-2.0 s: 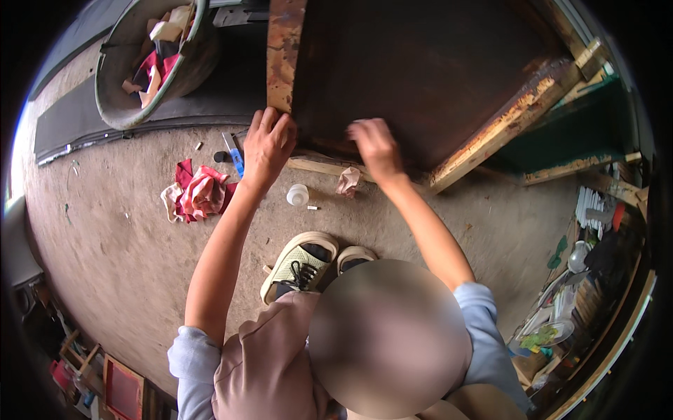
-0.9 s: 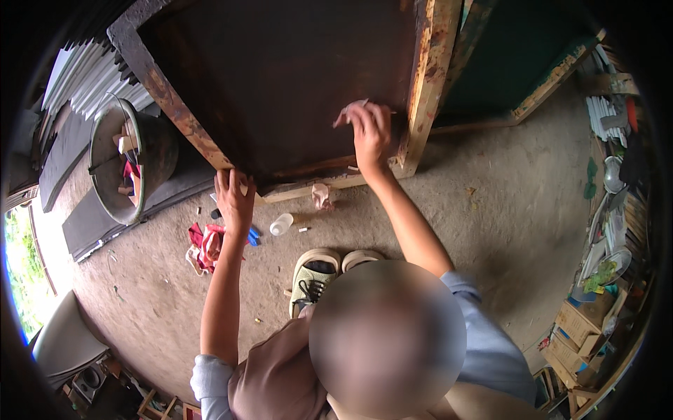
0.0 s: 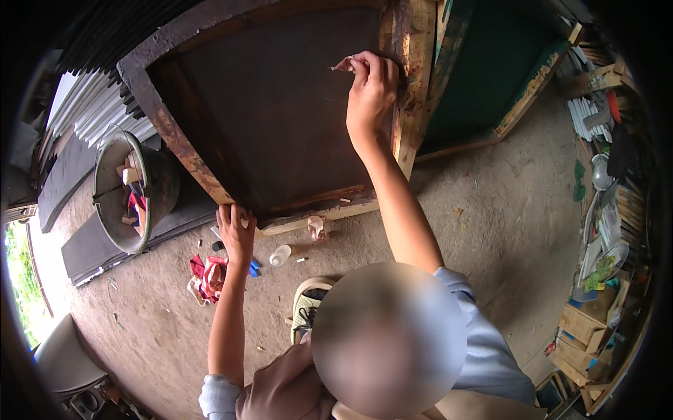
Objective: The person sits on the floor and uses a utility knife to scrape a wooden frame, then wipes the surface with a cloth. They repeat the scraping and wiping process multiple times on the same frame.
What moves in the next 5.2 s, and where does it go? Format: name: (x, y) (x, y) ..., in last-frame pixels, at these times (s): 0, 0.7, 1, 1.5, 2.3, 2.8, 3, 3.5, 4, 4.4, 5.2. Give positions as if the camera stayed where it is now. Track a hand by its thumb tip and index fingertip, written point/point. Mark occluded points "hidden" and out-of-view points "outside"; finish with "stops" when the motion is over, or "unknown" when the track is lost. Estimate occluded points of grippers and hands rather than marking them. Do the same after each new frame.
small stained pink cloth: (355, 63) (335, 149) (333, 66) (329, 110) (314, 125) (311, 145) (300, 135) (289, 176) (318, 184) (300, 161) (346, 154)
left hand: (248, 213)/(241, 214) (250, 214)/(243, 211) (249, 214)/(242, 210) (252, 211)/(245, 206) (252, 210)/(244, 207) (252, 210)/(244, 208) (252, 209)/(244, 207) (254, 208)/(246, 206) (256, 211)/(248, 204) stops
right hand: (357, 71)/(359, 69) (333, 152)/(331, 148) (320, 87)/(324, 82) (315, 138)/(315, 130) (328, 153)/(302, 143) (332, 156)/(303, 148) (320, 167)/(296, 151) (313, 185)/(290, 176) (326, 186)/(306, 185) (322, 173)/(299, 168) (340, 171)/(325, 152)

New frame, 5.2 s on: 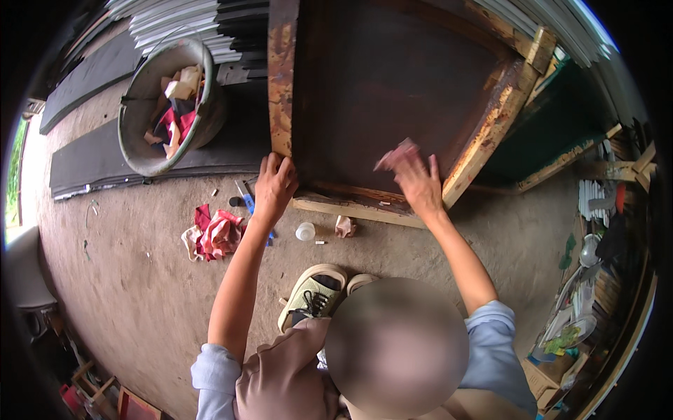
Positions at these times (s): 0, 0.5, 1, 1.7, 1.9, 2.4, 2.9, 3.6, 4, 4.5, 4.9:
small stained pink cloth: (399, 156) (411, 163) (427, 133) (439, 148) (435, 144) (425, 150) (401, 167) (412, 152) (402, 174) (414, 141) (411, 133)
left hand: (289, 180)/(286, 165) (282, 179)/(279, 171) (278, 179)/(275, 169) (285, 179)/(283, 168) (285, 179)/(283, 169) (284, 181)/(281, 171) (285, 182)/(282, 170) (283, 182)/(281, 171) (282, 185)/(280, 177) (292, 240)/(280, 217) (268, 192)/(245, 168)
right hand: (385, 171)/(382, 148) (376, 173)/(408, 154) (387, 150)/(425, 130) (439, 148)/(445, 142) (435, 141)/(435, 139) (424, 155)/(422, 151) (410, 166)/(406, 167) (419, 158)/(413, 154) (407, 170)/(402, 167) (412, 156)/(411, 146) (410, 147)/(409, 134)

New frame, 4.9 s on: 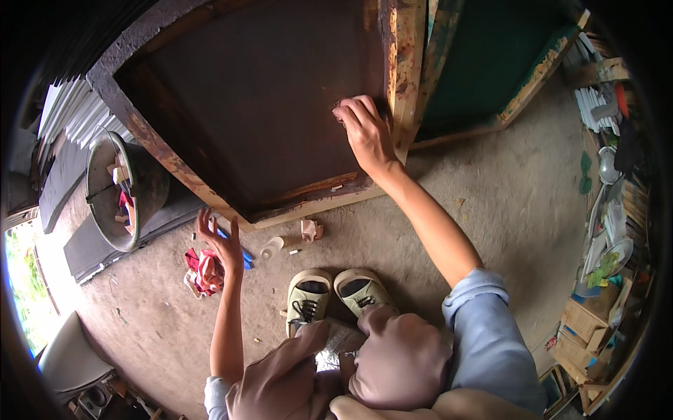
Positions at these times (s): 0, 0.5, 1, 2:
small stained pink cloth: (342, 111) (349, 127) (326, 159) (284, 171)
left hand: (234, 220)/(203, 209) (243, 213)/(202, 191) (245, 210)/(205, 185) (247, 208)/(209, 175)
right hand: (348, 126)/(338, 114) (348, 141)/(342, 129) (339, 161)/(327, 154) (306, 177)/(279, 169)

